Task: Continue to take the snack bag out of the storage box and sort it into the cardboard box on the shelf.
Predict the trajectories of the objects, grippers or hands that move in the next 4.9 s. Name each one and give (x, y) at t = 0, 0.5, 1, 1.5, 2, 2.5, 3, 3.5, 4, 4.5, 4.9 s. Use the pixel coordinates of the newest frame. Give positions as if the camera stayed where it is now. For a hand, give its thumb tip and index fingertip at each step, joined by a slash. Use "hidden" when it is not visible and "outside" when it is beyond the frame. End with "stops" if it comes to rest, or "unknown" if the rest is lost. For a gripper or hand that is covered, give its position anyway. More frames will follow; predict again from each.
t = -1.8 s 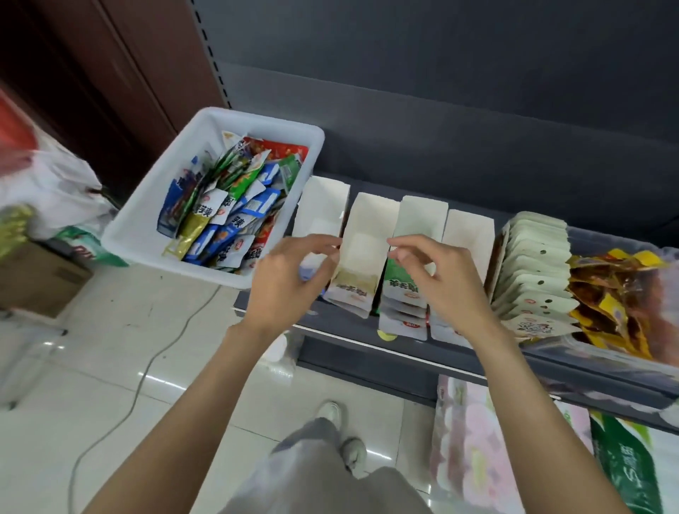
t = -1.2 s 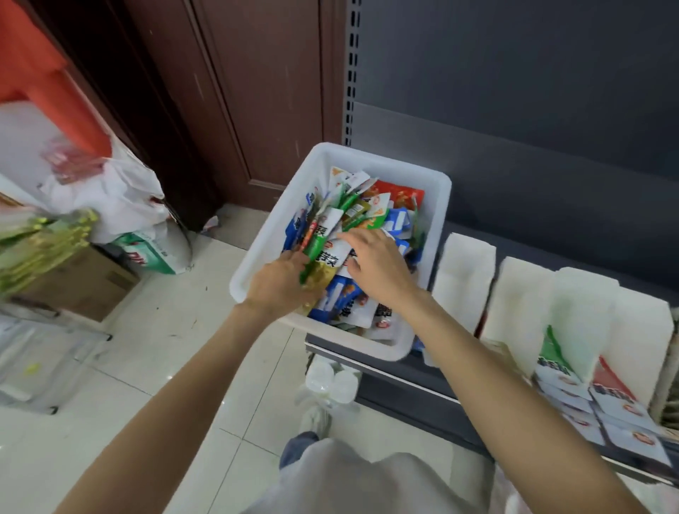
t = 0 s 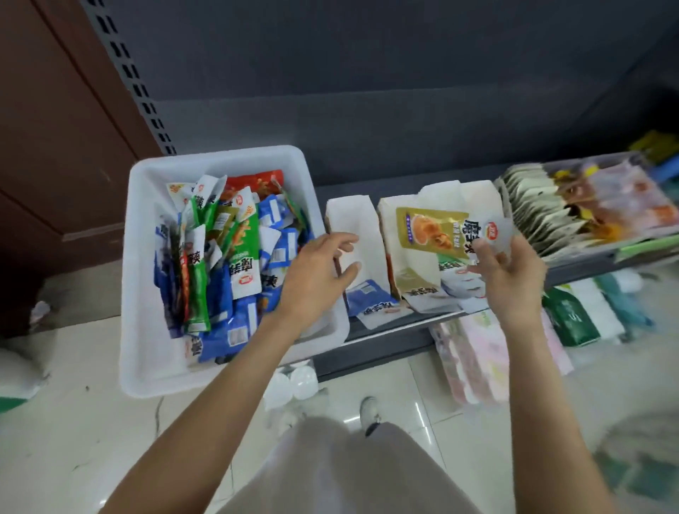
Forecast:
gold snack bag: (451, 233) (413, 291) (415, 285) stops
green snack bag: (245, 244) (245, 244) (245, 244) (240, 228) (235, 231) (256, 271) (258, 243) (472, 223) (473, 256) (457, 260) (457, 260)
left hand: (356, 262)/(356, 235) (385, 260)/(389, 234) (306, 248)/(302, 238) (259, 289)/(227, 262) (234, 295)/(211, 278) (259, 286)/(240, 272) (255, 257)/(266, 250) (467, 227)/(448, 227) (454, 250)/(463, 243) (407, 239)/(411, 234) (250, 295)/(229, 276)
right hand: (479, 237)/(480, 233) (427, 278)/(417, 275) (380, 233)/(365, 234) (249, 260)/(244, 259) (248, 261)/(241, 263) (272, 274)/(271, 268) (283, 282)/(277, 265) (506, 208)/(507, 178) (503, 251)/(497, 246) (485, 231)/(466, 222) (282, 250)/(255, 241)

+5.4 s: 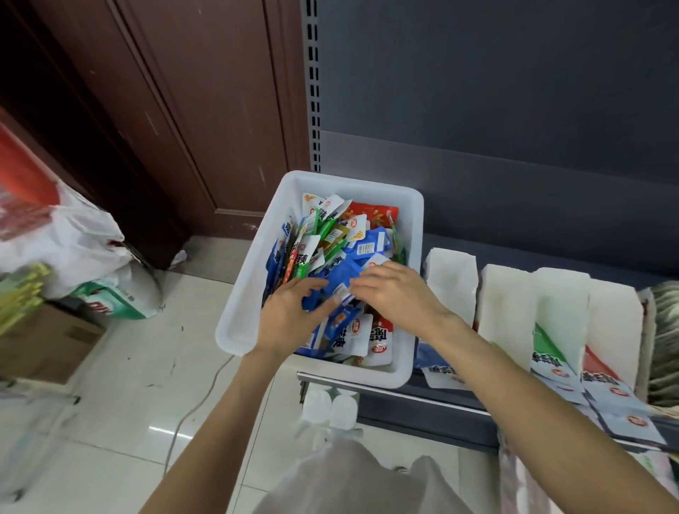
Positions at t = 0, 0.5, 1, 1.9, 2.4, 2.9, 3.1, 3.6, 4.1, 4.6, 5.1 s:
blue snack bag: (342, 282) (390, 244) (459, 259) (446, 353) (443, 360) (443, 360) (443, 360) (443, 360) hidden hidden hidden
blue snack bag: hidden (368, 288) (368, 288) (368, 288) (350, 249) (472, 282) (483, 307) (457, 310) (445, 349) (445, 355) (445, 355)
blue snack bag: hidden hidden (311, 337) (311, 337) (311, 337) (311, 337) (311, 337) (311, 337) (311, 337) (311, 330) (358, 279)
left hand: (337, 297)/(325, 281) (335, 272)/(336, 273) (452, 272)/(453, 260) (415, 321)/(408, 305) (341, 251)/(332, 268) (451, 280)/(453, 273) (463, 300)/(454, 297) (435, 301)/(425, 301) (418, 342)/(424, 330) (304, 330)/(299, 314) (357, 281)/(367, 277)
right hand: (369, 300)/(352, 290) (444, 250)/(447, 249) (491, 295)/(527, 267) (448, 360)/(439, 342) (385, 272)/(389, 245) (478, 266)/(495, 264) (492, 299)/(504, 296) (466, 308)/(474, 305) (450, 359)/(445, 338) (315, 319)/(332, 308) (385, 321)/(383, 324)

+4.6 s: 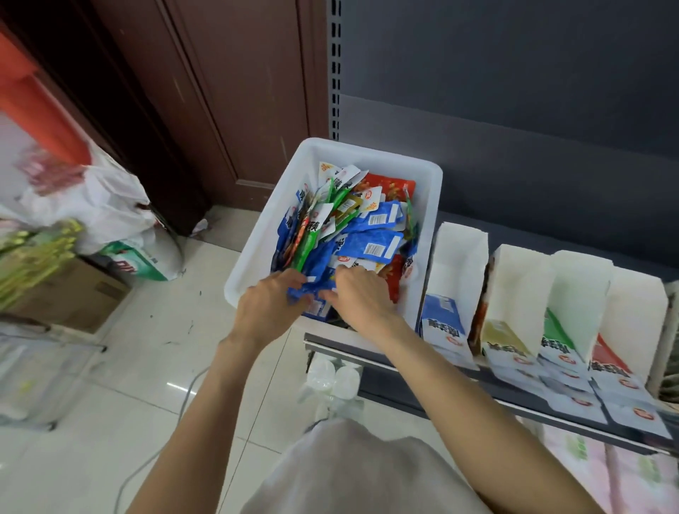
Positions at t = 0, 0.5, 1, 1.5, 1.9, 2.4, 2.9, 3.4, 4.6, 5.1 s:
blue snack bag: (316, 294) (362, 241) (460, 269) (468, 307) (457, 313) (455, 308) (455, 308) (455, 308) hidden hidden
blue snack bag: (368, 246) (368, 246) (368, 246) (368, 246) (368, 246) (365, 244) (393, 233) (452, 267) (447, 303) (447, 303)
left hand: (309, 294)/(307, 279) (364, 246)/(375, 244) (431, 281)/(435, 266) (444, 290)/(450, 281) (431, 320)/(435, 313) (330, 260)/(333, 250) (342, 237)/(334, 229) (430, 261)/(441, 242) (297, 242)/(296, 230) (304, 242)/(302, 228)
right hand: (321, 285)/(339, 276) (388, 287)/(386, 290) (470, 259)/(546, 198) (482, 297)/(479, 295) (459, 327)/(455, 327) (372, 263)/(366, 237) (429, 246)/(421, 239) (473, 246)/(505, 208) (371, 235)/(361, 223) (326, 218)/(334, 199)

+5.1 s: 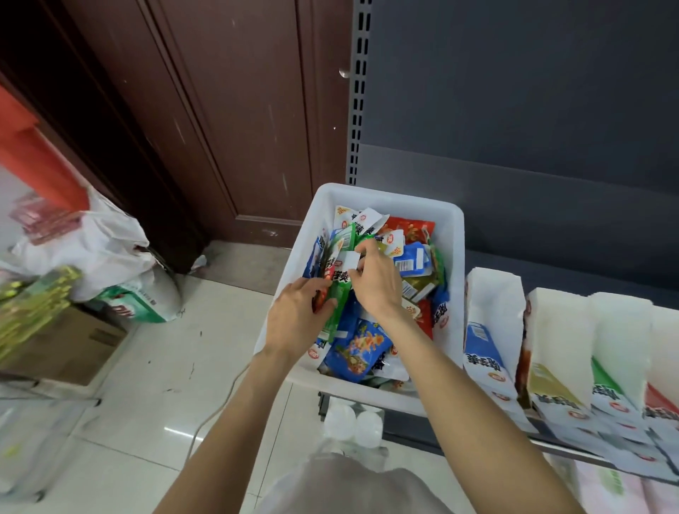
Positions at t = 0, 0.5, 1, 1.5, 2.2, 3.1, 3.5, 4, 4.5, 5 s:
green snack bag: (339, 288) (407, 278) (499, 331) outside (620, 377) (607, 383) stops
blue snack bag: hidden hidden hidden (374, 339) (374, 339) (378, 332) (405, 335) (585, 318) (493, 352) hidden
left hand: (333, 295)/(329, 279) (396, 306)/(384, 254) (471, 326)/(479, 312) (648, 361)/(655, 348) (585, 367)/(578, 335) (375, 337)/(358, 325) (383, 333)/(365, 303) (501, 328)/(499, 293) (461, 339)/(449, 305) (376, 335)/(366, 309)
right hand: (351, 266)/(358, 247) (435, 281)/(440, 258) (531, 327)/(530, 322) outside (626, 397)/(608, 388) (394, 302)/(399, 287) (432, 289)/(429, 285) (601, 323)/(601, 311) (506, 372)/(497, 361) (456, 319)/(443, 307)

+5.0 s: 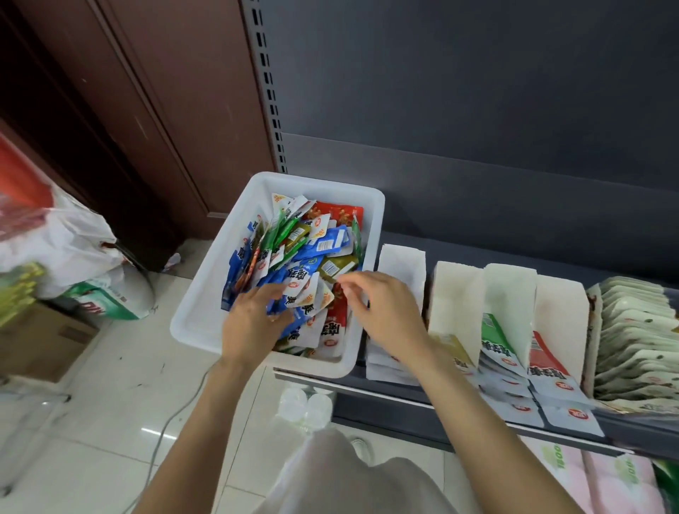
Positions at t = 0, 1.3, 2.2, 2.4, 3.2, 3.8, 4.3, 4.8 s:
blue snack bag: (289, 316) (411, 283) (393, 306) (393, 306) hidden hidden hidden hidden
blue snack bag: hidden (278, 322) (302, 304) (306, 297) (401, 277) (396, 299) (390, 308) (390, 308)
blue snack bag: hidden hidden hidden hidden hidden hidden (286, 273) (324, 255)
left hand: (289, 307)/(283, 284) (392, 273)/(393, 271) (302, 318)/(291, 297) (297, 304)/(286, 283) (380, 282)/(386, 273) (364, 285)/(361, 274) (288, 299)/(277, 276) (299, 265)/(303, 251)
right hand: (345, 285)/(338, 276) (447, 280)/(444, 279) (322, 291)/(330, 280) (330, 277)/(332, 272) (444, 247)/(438, 245) (407, 311)/(400, 297) (314, 277)/(299, 261) (352, 239)/(350, 245)

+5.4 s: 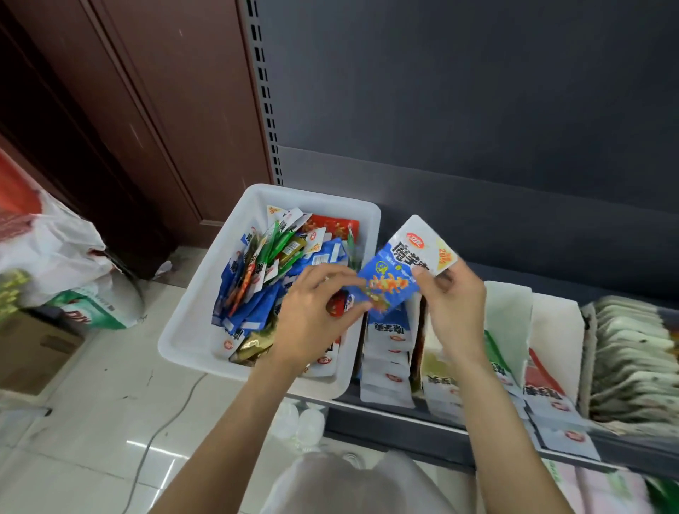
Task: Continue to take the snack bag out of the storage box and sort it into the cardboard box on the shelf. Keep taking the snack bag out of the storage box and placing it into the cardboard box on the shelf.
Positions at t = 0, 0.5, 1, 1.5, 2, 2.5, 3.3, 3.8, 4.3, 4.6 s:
blue snack bag: (405, 265) (391, 311) (387, 323) stops
gold snack bag: (258, 342) (258, 342) (273, 319) (283, 304) (315, 293) (515, 338) (443, 363) (443, 363) hidden hidden
gold snack bag: hidden hidden hidden (290, 350) (290, 350) (290, 350) (290, 350) (298, 327) (317, 301) (318, 306)
left hand: (368, 300)/(361, 277) (382, 299)/(383, 296) (294, 287)/(294, 289) (300, 326)/(285, 291) (313, 287)/(313, 298) (454, 328)/(455, 322) (414, 348)/(419, 337) (289, 331)/(291, 317) (322, 325)/(325, 299) (312, 296)/(319, 302)
right hand: (417, 268)/(417, 255) (404, 307)/(400, 301) (376, 281)/(368, 269) (303, 289)/(303, 278) (345, 258)/(345, 254) (549, 331)/(546, 333) (461, 350)/(447, 333) (308, 319)/(309, 307) (349, 271)/(332, 270) (363, 269)/(355, 269)

